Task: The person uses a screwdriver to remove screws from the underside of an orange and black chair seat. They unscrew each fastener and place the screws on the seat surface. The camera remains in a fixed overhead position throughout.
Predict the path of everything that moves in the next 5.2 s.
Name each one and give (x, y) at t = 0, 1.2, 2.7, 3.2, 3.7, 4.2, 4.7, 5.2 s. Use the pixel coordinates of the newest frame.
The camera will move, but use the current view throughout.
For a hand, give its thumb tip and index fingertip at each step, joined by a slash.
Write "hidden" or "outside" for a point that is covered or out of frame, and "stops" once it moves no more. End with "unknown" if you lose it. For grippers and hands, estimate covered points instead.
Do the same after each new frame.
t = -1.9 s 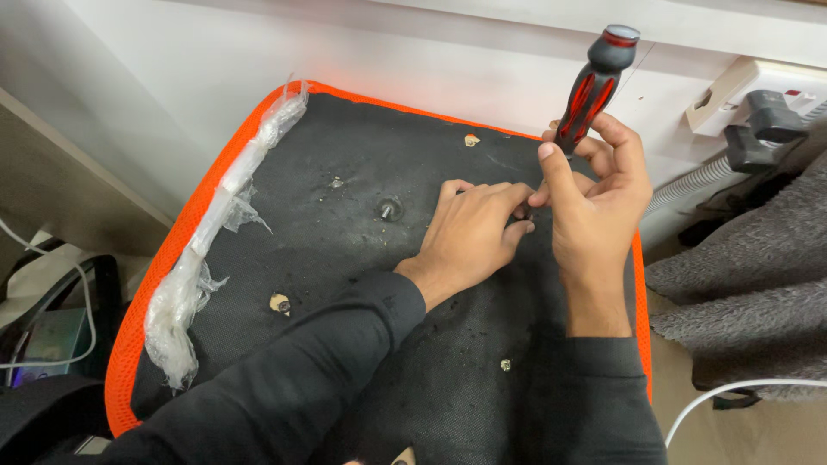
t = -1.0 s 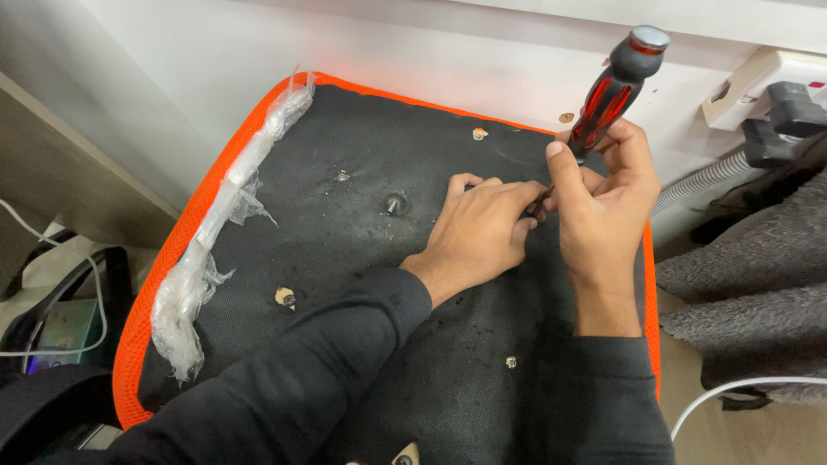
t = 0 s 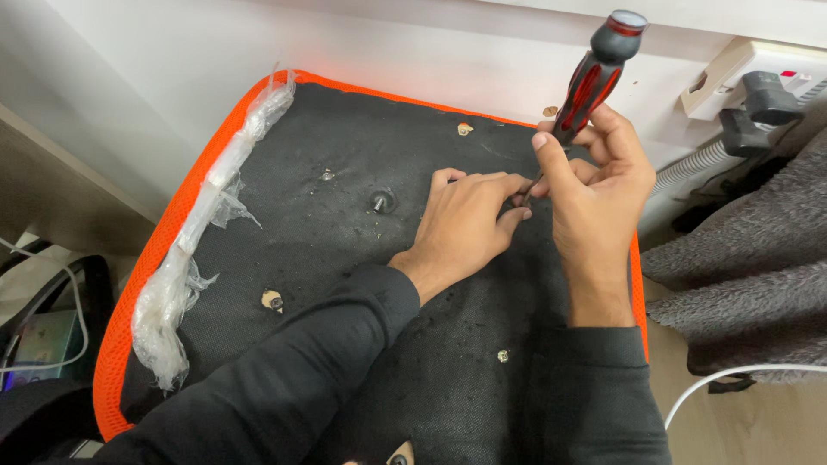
red and black screwdriver: (588, 90) (597, 84) (566, 77) (575, 76) (550, 77) stops
black metal screw: (523, 201) (516, 200) (520, 199) (502, 196) (496, 194) stops
left hand: (525, 213)/(527, 200) (520, 211)/(523, 201) (520, 215)/(518, 199) (497, 207)/(505, 191) (496, 207)/(497, 194) stops
right hand: (544, 136)/(572, 101) (552, 134)/(578, 101) (533, 138)/(553, 120) (528, 118)/(528, 115) (517, 124)/(520, 112) (508, 125)/(519, 111) (511, 124)/(532, 105) (509, 125)/(532, 103)

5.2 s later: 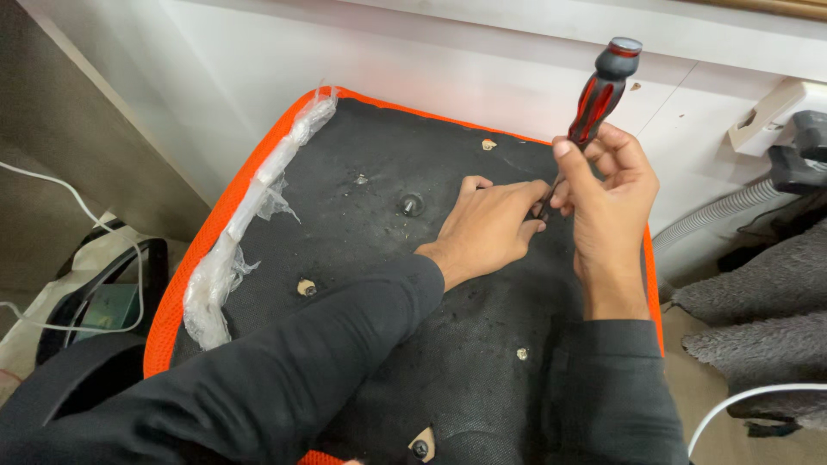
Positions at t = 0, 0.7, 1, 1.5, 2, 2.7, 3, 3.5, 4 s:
red and black screwdriver: (596, 103) (592, 97) (600, 101) (615, 102) (588, 98) (601, 99) (605, 99) (611, 105) (586, 105)
right hand: (560, 146)/(583, 127) (570, 150)/(589, 123) (564, 152)/(587, 125) (586, 143)/(603, 120) (566, 147)/(594, 117) (576, 145)/(595, 121) (581, 145)/(599, 120) (571, 144)/(596, 121) (561, 151)/(586, 118)

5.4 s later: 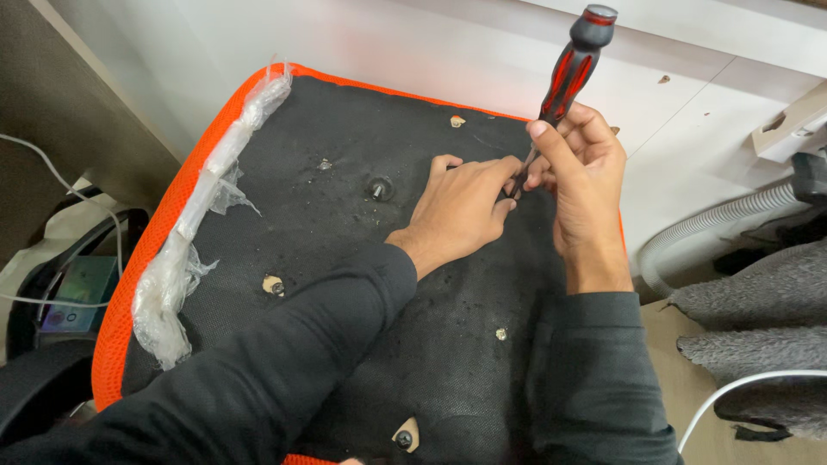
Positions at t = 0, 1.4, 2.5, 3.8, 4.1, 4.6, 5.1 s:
red and black screwdriver: (569, 81) (563, 78) (564, 85) (568, 83) (585, 90) (579, 80) (558, 78)
right hand: (534, 125)/(545, 112) (538, 123)/(549, 113) (531, 134)/(553, 122) (543, 133)/(564, 115) (541, 130)/(570, 108) (553, 124)/(567, 106) (538, 129)/(561, 104)

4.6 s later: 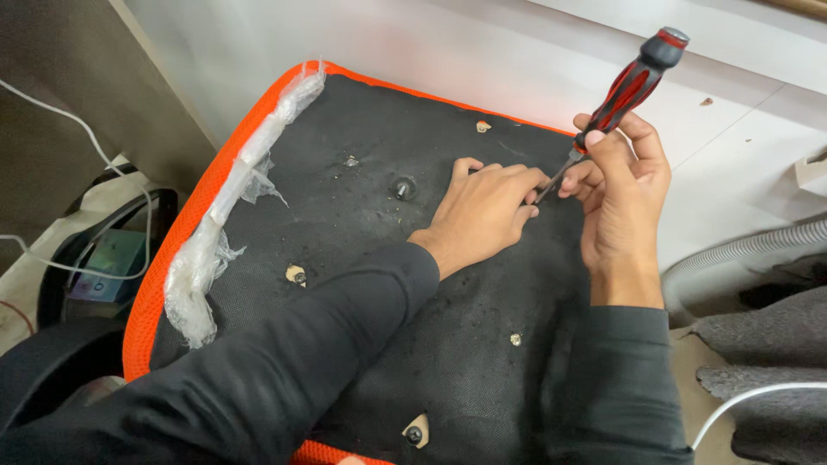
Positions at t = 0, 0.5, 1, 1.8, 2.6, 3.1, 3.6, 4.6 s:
red and black screwdriver: (624, 96) (602, 93) (600, 91) (615, 97) (598, 94) (613, 103) (611, 102) (596, 98)
right hand: (594, 138)/(609, 120) (578, 142)/(604, 118) (576, 137)/(604, 111) (580, 142)/(608, 110) (569, 139)/(598, 110) (569, 142)/(591, 110) (572, 139)/(608, 98) (566, 141)/(605, 103)

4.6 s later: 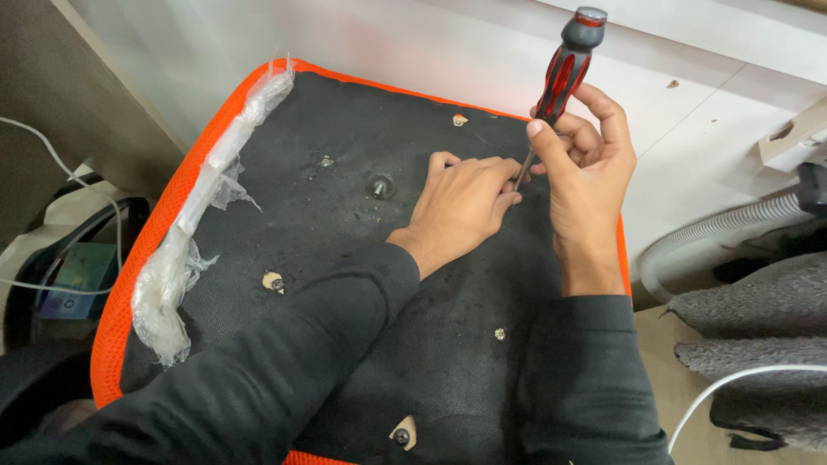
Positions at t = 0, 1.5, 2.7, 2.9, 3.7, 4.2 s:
red and black screwdriver: (561, 83) (577, 98) (597, 93) (585, 90) (565, 85) (624, 94)
left hand: (518, 197)/(514, 188) (524, 196)/(519, 196) (526, 193)/(523, 192) (521, 195)/(520, 195) (523, 193)/(521, 190) (481, 147)/(503, 134)
right hand: (533, 127)/(570, 87) (541, 136)/(571, 83) (548, 116)/(600, 71) (553, 130)/(641, 58) (534, 130)/(615, 85) (572, 118)/(648, 88)

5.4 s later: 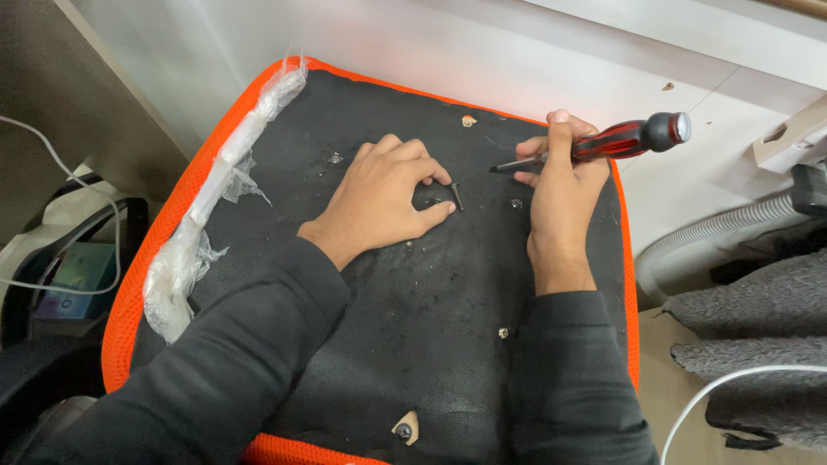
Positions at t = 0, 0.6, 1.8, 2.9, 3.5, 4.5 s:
red and black screwdriver: (610, 143) (624, 148) (496, 94) (410, 80) (385, 62) (370, 41)
black metal screw: (456, 195) (476, 197) (362, 150) (362, 175) stops
black metal screw: (336, 158) (336, 158) hidden (342, 157) hidden (350, 147)
left hand: (448, 211)/(443, 186) (470, 194)/(455, 184) (362, 135)/(363, 124) (335, 153)/(354, 127) (357, 153)/(362, 140) (358, 157)/(357, 148)
right hand: (560, 114)/(552, 121) (575, 118)/(564, 127) (458, 68)/(440, 82) (359, 62)/(359, 87) (318, 77)/(365, 27) (344, 77)/(381, 48)

